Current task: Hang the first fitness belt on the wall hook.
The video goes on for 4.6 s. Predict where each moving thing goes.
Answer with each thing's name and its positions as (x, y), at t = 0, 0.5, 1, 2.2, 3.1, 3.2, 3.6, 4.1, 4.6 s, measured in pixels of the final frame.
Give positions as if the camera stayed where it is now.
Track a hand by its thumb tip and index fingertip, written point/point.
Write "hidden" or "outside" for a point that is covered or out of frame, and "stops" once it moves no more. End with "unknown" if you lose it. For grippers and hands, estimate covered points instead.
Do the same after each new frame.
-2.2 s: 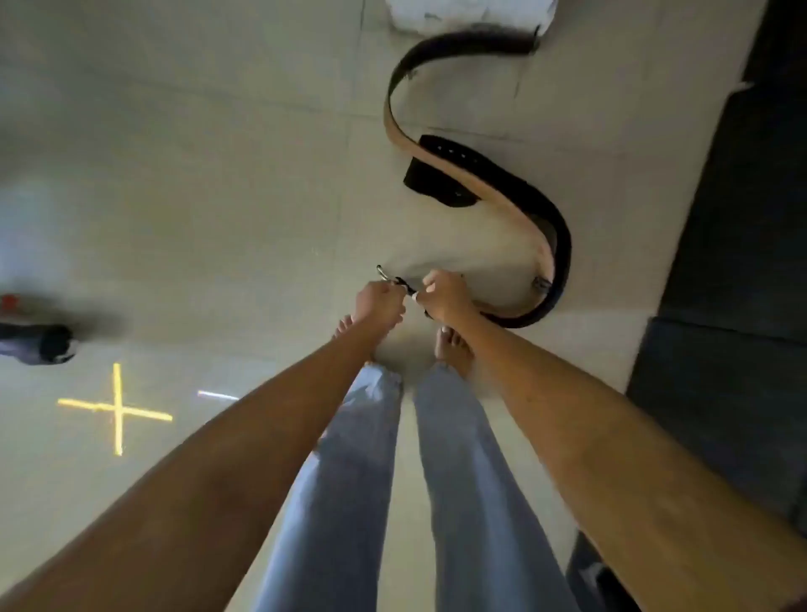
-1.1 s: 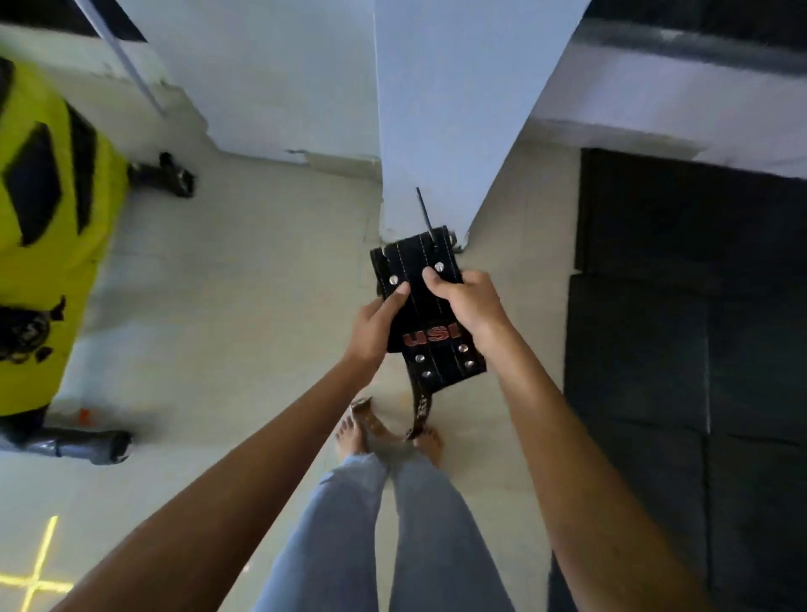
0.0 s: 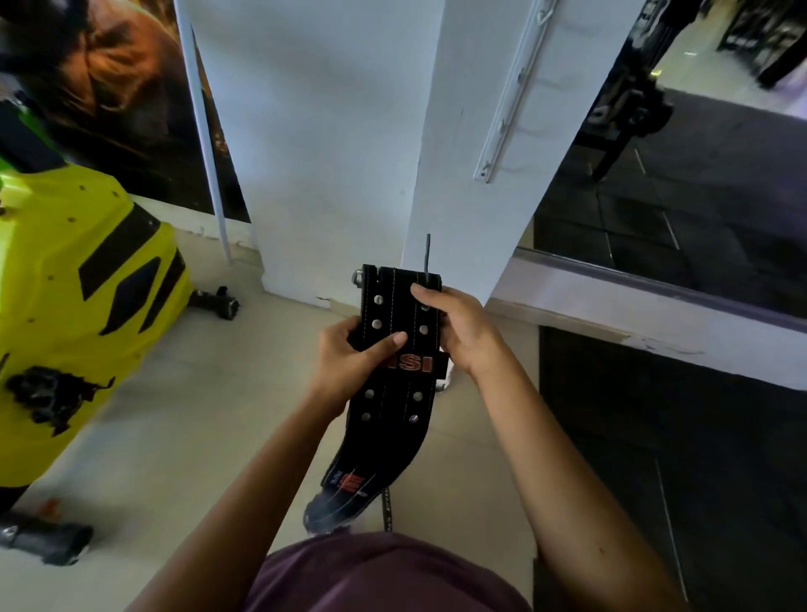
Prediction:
wide black USI fitness belt: (391, 404) (385, 374) (401, 385) (417, 378) (471, 220) (494, 159) outside outside outside
left hand: (403, 337)/(393, 327) (392, 306)/(382, 302) (394, 323)/(395, 301) (402, 379)/(406, 360) outside/(532, 16) outside outside outside outside
right hand: (413, 294)/(408, 296) (391, 348)/(391, 338) (410, 337)/(415, 327) (419, 331)/(426, 323) (579, 19)/(573, 18) outside outside outside outside

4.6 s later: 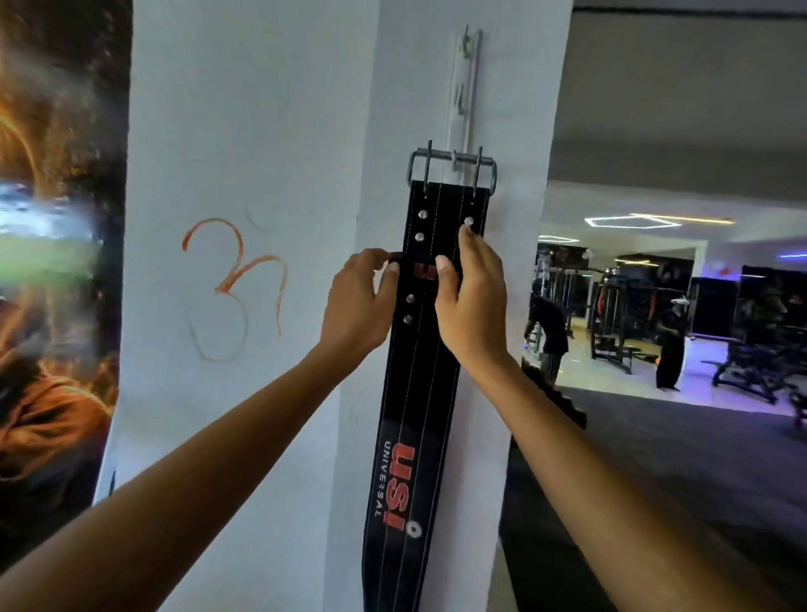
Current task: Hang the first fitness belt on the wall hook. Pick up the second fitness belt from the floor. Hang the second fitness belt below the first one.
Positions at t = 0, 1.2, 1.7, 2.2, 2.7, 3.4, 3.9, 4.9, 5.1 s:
wide black USI fitness belt: (419, 397) outside stops
left hand: (392, 259)/(393, 257) outside unknown
right hand: (444, 259)/(464, 229) outside unknown

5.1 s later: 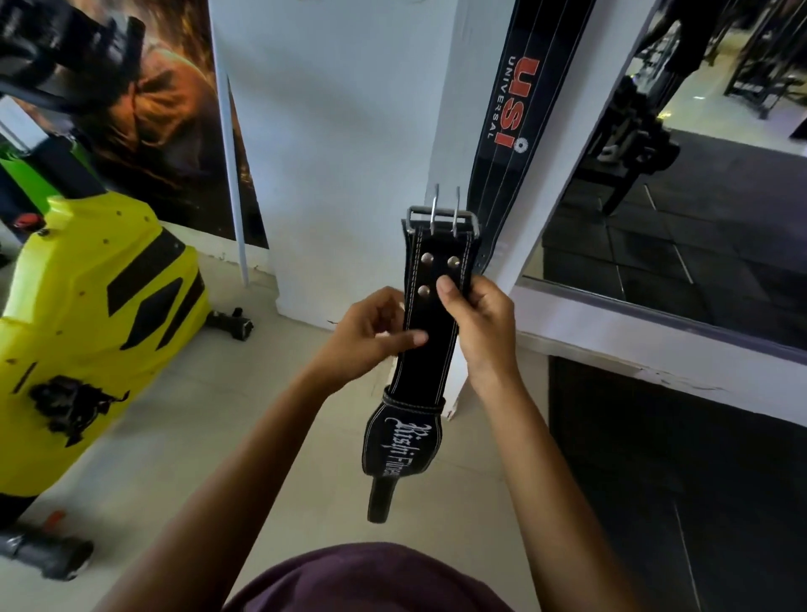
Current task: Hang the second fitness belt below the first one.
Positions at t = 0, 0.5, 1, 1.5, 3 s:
black Rishi Fitness belt with tan lining: (416, 379) (410, 380) (422, 363) (423, 296) outside
left hand: (425, 336)/(410, 328) (401, 264)/(400, 271) (423, 380)/(420, 373) (444, 207)/(440, 145) outside
right hand: (439, 283)/(436, 281) (428, 306)/(423, 299) (450, 283)/(447, 280) (460, 227)/(526, 165) outside

